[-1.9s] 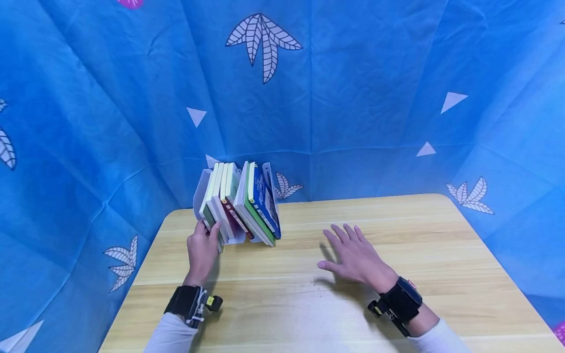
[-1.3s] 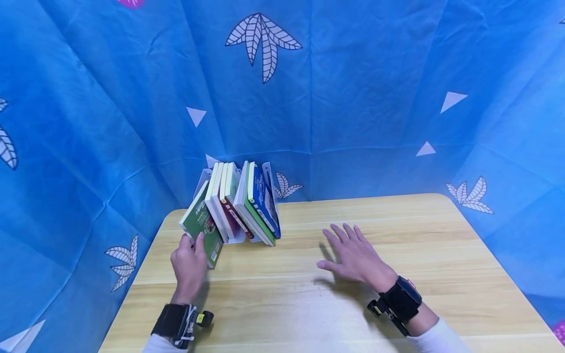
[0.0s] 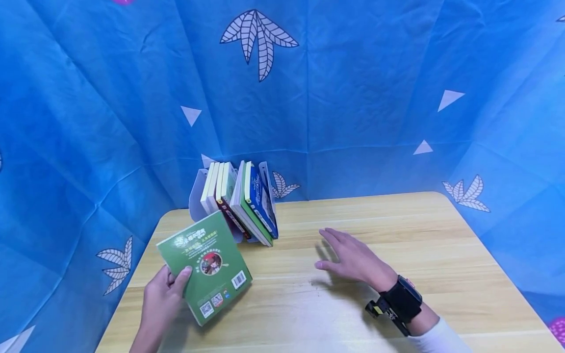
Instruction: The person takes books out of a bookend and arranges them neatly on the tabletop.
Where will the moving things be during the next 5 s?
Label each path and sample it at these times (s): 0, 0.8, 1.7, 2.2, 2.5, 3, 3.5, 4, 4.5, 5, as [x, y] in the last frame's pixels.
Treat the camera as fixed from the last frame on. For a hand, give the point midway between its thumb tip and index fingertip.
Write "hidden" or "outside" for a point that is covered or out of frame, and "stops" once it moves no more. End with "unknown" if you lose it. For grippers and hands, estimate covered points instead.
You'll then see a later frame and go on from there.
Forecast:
green book: [206, 268] [253, 275] [283, 274] [292, 275] [293, 273] [297, 267] [308, 250] [315, 236] [313, 229] [309, 222]
left hand: [180, 266] [226, 264] [257, 261] [265, 262] [266, 260] [268, 255] [252, 246] [234, 240] [219, 240] [216, 239]
right hand: [312, 248] [306, 253] [299, 257] [302, 261] [304, 260] [307, 249] [319, 236] [324, 225] [322, 218] [316, 213]

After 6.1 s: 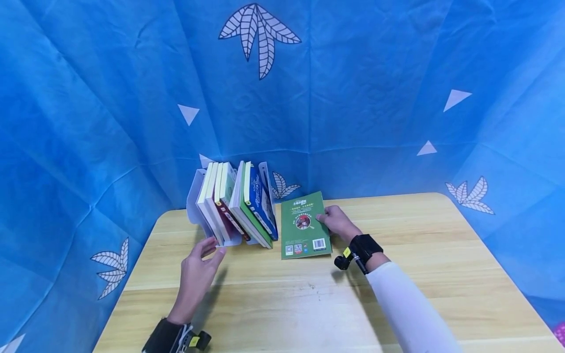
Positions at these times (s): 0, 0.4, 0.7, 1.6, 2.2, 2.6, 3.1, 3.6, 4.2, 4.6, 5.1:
pale lavender book: [207, 204] [207, 204] [207, 204] [207, 204] [206, 204] [205, 203] [204, 203] [204, 204] [203, 210] [201, 218] [199, 228]
left hand: [211, 242] [208, 240] [205, 238] [202, 219] [204, 219] [202, 219] [202, 218] [202, 220] [196, 226] [192, 232] [184, 242]
right hand: [311, 217] [311, 220] [315, 221] [315, 224] [312, 225] [307, 227] [305, 236] [307, 239] [306, 240] stops

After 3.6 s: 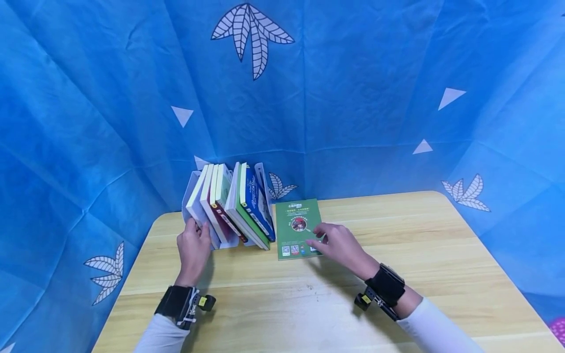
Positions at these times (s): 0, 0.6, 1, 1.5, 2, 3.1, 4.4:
pale lavender book: [200, 206] [198, 212] [197, 220] [195, 231] [192, 242] [206, 256] [249, 266]
left hand: [198, 222] [192, 228] [188, 235] [180, 245] [174, 257] [183, 270] [223, 275]
right hand: [304, 240] [303, 241] [302, 241] [300, 242] [299, 243] [293, 246] [288, 252]

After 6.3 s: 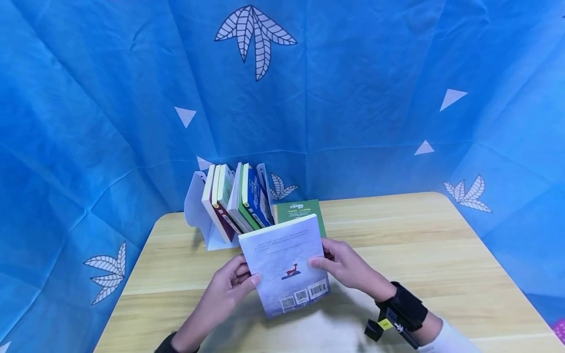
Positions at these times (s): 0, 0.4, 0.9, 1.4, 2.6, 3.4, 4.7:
pale lavender book: [286, 266] [297, 259] [315, 247] [330, 235] [356, 224] [356, 224] [351, 224]
left hand: [254, 268] [247, 258] [228, 246] [205, 236] [203, 221] [205, 215] [207, 213]
right hand: [300, 255] [312, 247] [328, 236] [342, 224] [363, 214] [360, 212] [356, 214]

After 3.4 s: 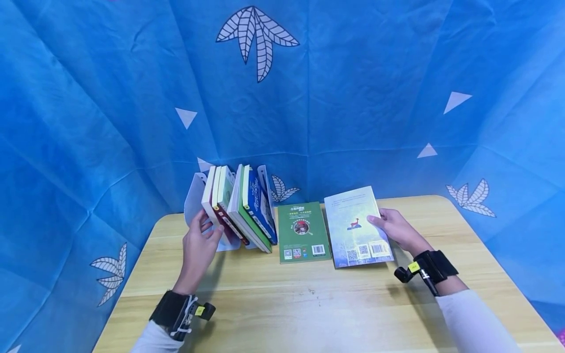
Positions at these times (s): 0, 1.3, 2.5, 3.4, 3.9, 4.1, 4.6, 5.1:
pink book: [212, 206] [212, 206] [211, 206] [211, 207] [211, 210] [209, 213] [208, 223] [206, 237]
left hand: [205, 217] [207, 215] [210, 211] [207, 218] [207, 227] [205, 229] [198, 236] [191, 249]
right hand: [362, 215] [358, 216] [361, 229] [359, 219] [355, 223] [351, 225] [344, 232] [339, 237]

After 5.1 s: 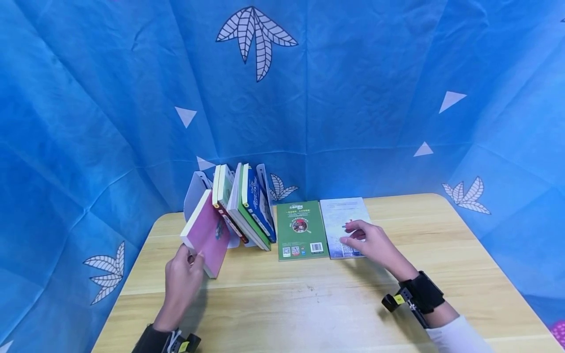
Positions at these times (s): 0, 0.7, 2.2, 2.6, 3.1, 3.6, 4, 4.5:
pink book: [207, 234] [206, 250] [260, 268] [277, 272] [292, 276] [294, 276] [296, 274] [311, 265]
left hand: [191, 246] [185, 267] [237, 277] [252, 280] [266, 282] [269, 280] [271, 278] [267, 267]
right hand: [337, 234] [334, 237] [311, 257] [303, 264] [301, 272] [301, 273] [304, 270] [319, 260]

